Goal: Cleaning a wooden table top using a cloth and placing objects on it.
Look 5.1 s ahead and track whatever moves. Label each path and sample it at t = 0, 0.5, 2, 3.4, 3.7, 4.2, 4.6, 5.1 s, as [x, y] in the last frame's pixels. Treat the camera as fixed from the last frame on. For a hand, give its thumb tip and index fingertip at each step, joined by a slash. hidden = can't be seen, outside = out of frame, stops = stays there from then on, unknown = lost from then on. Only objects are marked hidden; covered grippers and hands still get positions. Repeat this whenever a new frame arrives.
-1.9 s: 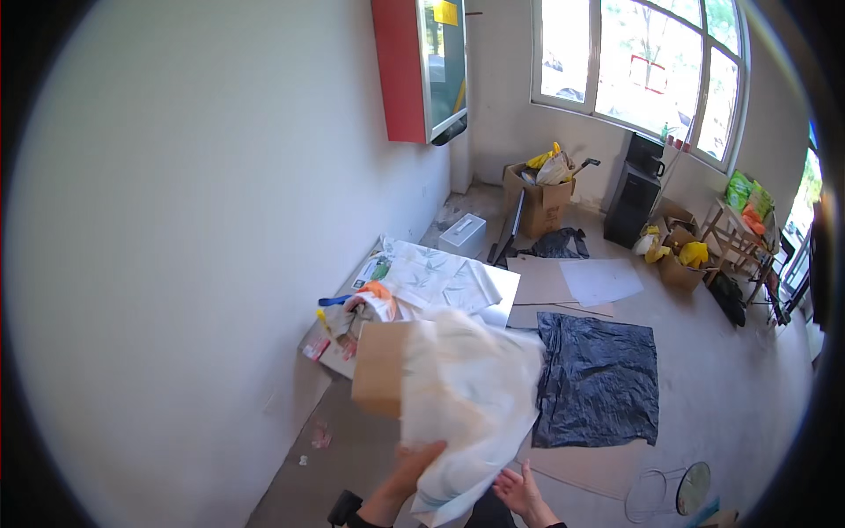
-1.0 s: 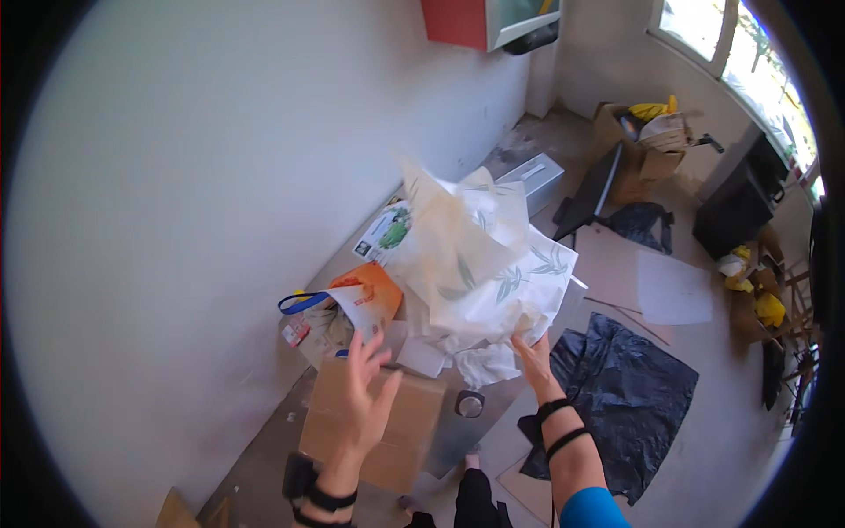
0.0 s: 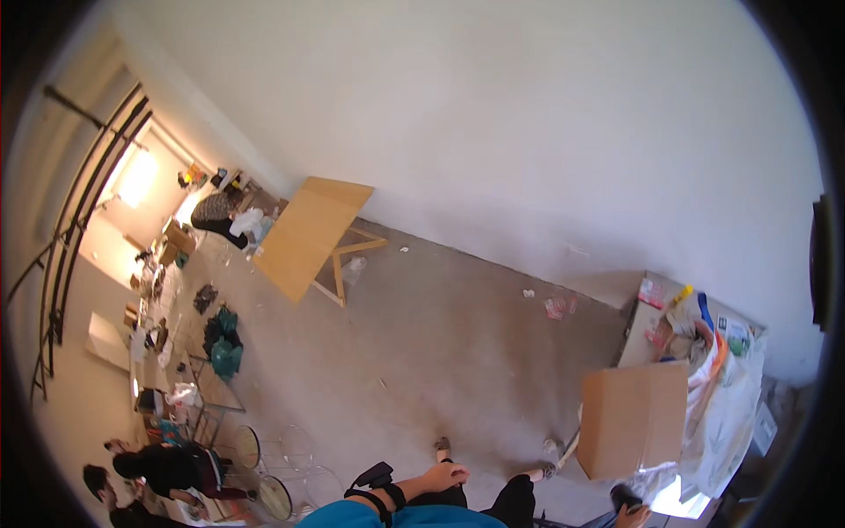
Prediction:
black bottle with silver cap: [626, 499] hidden [188, 300] [161, 380] [168, 386] [168, 386] hidden hidden
left hand: [468, 476]/[469, 476] [361, 462]/[369, 461] [224, 378]/[228, 382] [192, 334]/[198, 335] [189, 328]/[195, 328] [192, 309]/[196, 310] [198, 294]/[202, 294] [213, 275]/[216, 279]
right hand: [627, 503]/[633, 508] [501, 456]/[519, 458] [205, 299]/[204, 291] [169, 379]/[166, 381] [171, 383]/[168, 387] [163, 380]/[160, 383] [187, 341]/[189, 343] [208, 326]/[212, 329]

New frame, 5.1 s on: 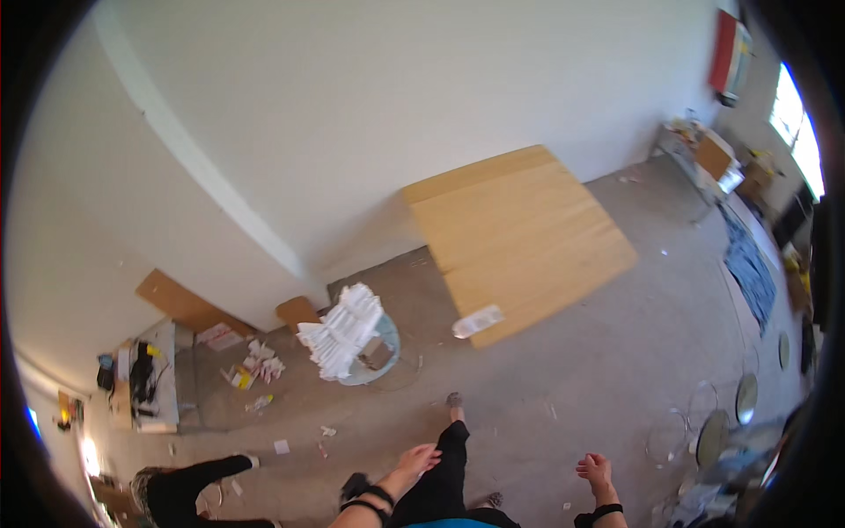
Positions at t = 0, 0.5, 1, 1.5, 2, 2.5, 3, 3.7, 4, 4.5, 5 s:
square wooden folding table: [518, 240] [518, 240] [518, 240] [518, 240] [518, 240] [518, 240] [518, 240] [512, 229] [511, 227] [509, 218] [511, 220]
left hand: [430, 448]/[434, 449] [426, 362]/[424, 363] [351, 324]/[335, 308] [430, 341]/[425, 343] [457, 337]/[448, 322] [459, 344]/[451, 343] [450, 344]/[438, 340] [438, 299]/[426, 298] [437, 299]/[426, 292] [435, 284]/[431, 289] [421, 285]/[422, 298]
right hand: [585, 457]/[582, 457] [531, 367]/[531, 370] [464, 358]/[465, 357] [483, 358]/[483, 362] [516, 354]/[514, 359] [520, 364]/[518, 370] [525, 342]/[524, 347] [529, 327]/[530, 332] [527, 331]/[528, 335] [553, 313]/[574, 294] [606, 242]/[619, 233]

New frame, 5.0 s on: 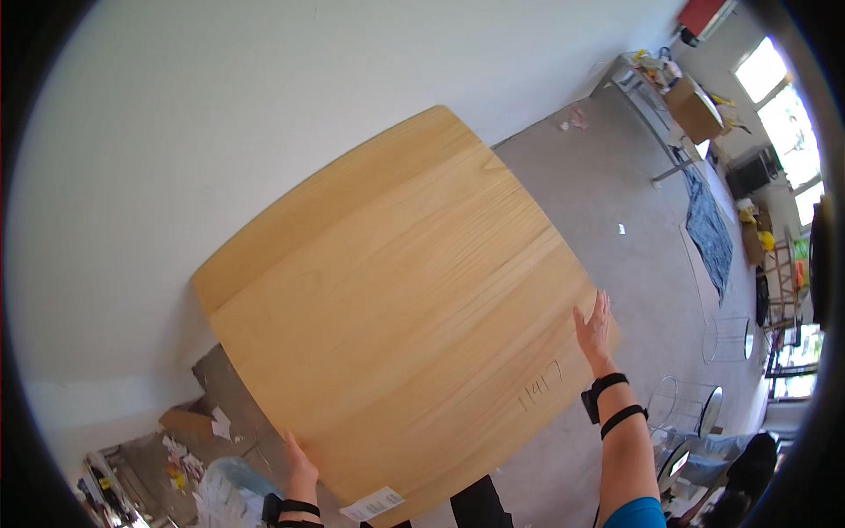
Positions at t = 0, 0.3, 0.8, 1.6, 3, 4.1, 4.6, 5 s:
square wooden folding table: [403, 317] [404, 318] [390, 327] [413, 327] [443, 331] [418, 322] [410, 322] [407, 319]
left hand: [288, 428]/[298, 427] [290, 433]/[292, 432] [293, 436]/[294, 434] [288, 427]/[288, 426] [313, 294]/[304, 291] [262, 350]/[272, 347] [258, 337]/[256, 333] [273, 374]/[280, 373]
right hand: [581, 312]/[604, 293] [565, 278]/[586, 262] [557, 259]/[562, 240] [574, 267]/[577, 270] [599, 408]/[593, 412] [554, 426]/[542, 422] [526, 445]/[519, 440] [524, 445]/[529, 440]

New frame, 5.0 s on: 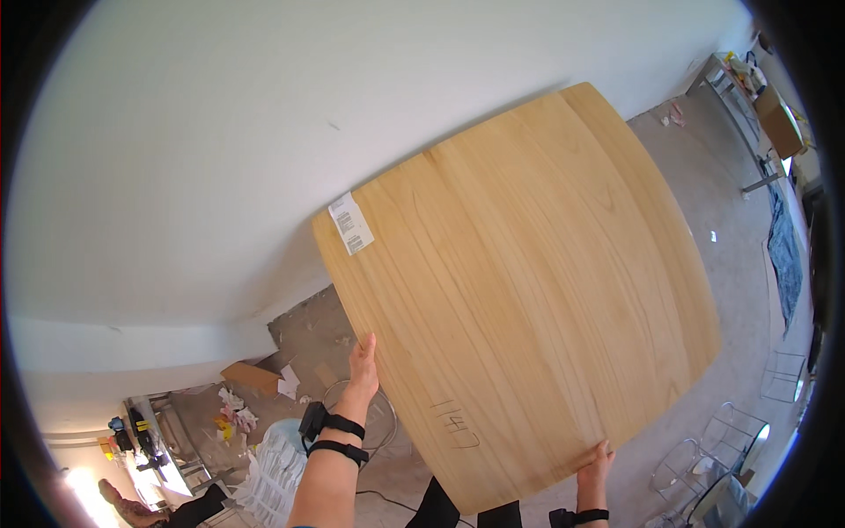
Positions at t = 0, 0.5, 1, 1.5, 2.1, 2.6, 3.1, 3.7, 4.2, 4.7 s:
square wooden folding table: [522, 290] [534, 285] [522, 286] [513, 292] [543, 283] stops
tied bundle of white paper bags: [271, 478] [271, 478] [271, 478] [271, 478] [271, 478] [289, 484] [279, 499] [438, 433] [564, 291] [570, 287]
left hand: [370, 334]/[376, 333] [368, 333]/[376, 329] [363, 329]/[372, 325] [372, 346]/[355, 334] outside [289, 487]/[276, 458] [275, 511]/[261, 477] [431, 458]/[408, 411] [518, 435]/[510, 410] [319, 499]/[304, 491]
right hand: [606, 440]/[610, 436] [609, 430]/[617, 425] [595, 430]/[609, 421] [598, 423]/[608, 422] outside/[465, 526] [301, 498]/[320, 489] [296, 519]/[312, 506] [488, 430]/[513, 419] [583, 300]/[602, 258] [448, 435]/[448, 429]

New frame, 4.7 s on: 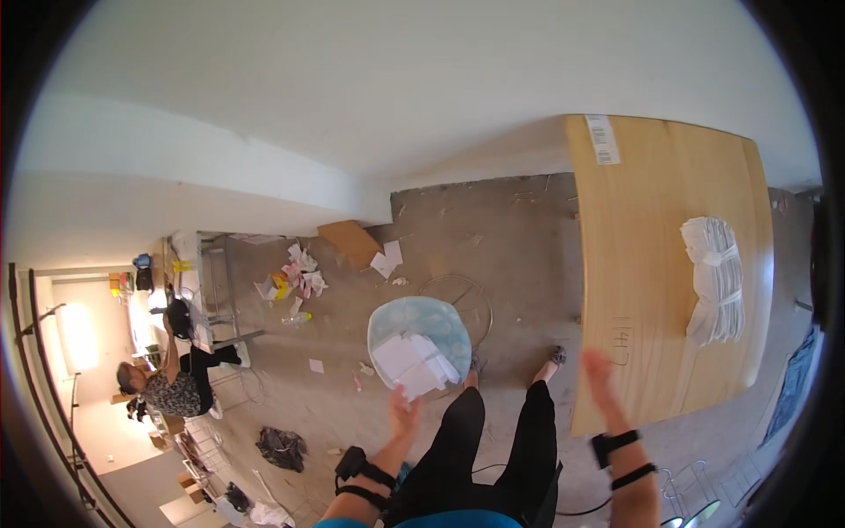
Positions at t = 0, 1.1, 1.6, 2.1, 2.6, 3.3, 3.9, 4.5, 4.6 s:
strapped stack of flat white cartons: [416, 364] [398, 404] [630, 261] [689, 174] stops
left hand: [421, 398]/[402, 386] [391, 413]/[395, 401] [648, 264]/[631, 243] [680, 175]/[679, 154] [608, 230]/[612, 195] [612, 464]/[617, 449] outside outside outside
right hand: [588, 359]/[584, 354] [425, 410]/[428, 395] [649, 290]/[620, 272] [675, 211]/[650, 201] [597, 403]/[601, 395] outside outside outside outside

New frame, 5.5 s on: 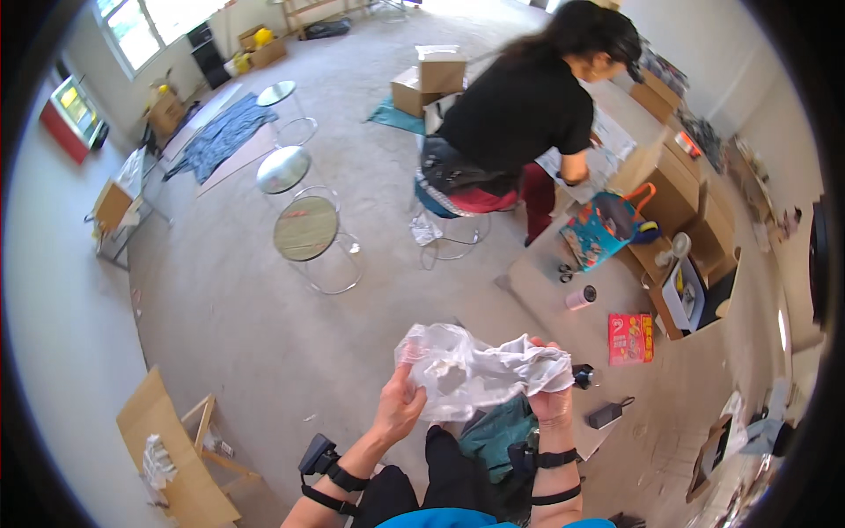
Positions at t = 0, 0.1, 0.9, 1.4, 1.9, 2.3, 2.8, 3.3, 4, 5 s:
translucent plastic bag: [449, 370] [404, 377] [214, 510] [239, 477] [270, 527] outside outside [194, 507] [203, 514] [215, 515]
white cloth: [541, 367] [521, 379] [291, 515] [300, 465] [229, 443] [242, 465] [198, 472] [182, 499] [177, 469] [192, 486]
left hand: [421, 391]/[410, 351] [376, 414]/[358, 370] [201, 505]/[196, 496] [230, 501]/[231, 493] outside outside outside [195, 523]/[205, 520] outside [204, 520]/[210, 517]
right hand: [564, 359]/[551, 348] [556, 374]/[536, 349] [246, 503]/[244, 492] [284, 475]/[269, 462] [222, 437]/[221, 438] [227, 456]/[233, 459] [190, 463]/[196, 467] [177, 492]/[184, 499] [182, 475]/[186, 480] [217, 511]/[199, 507]

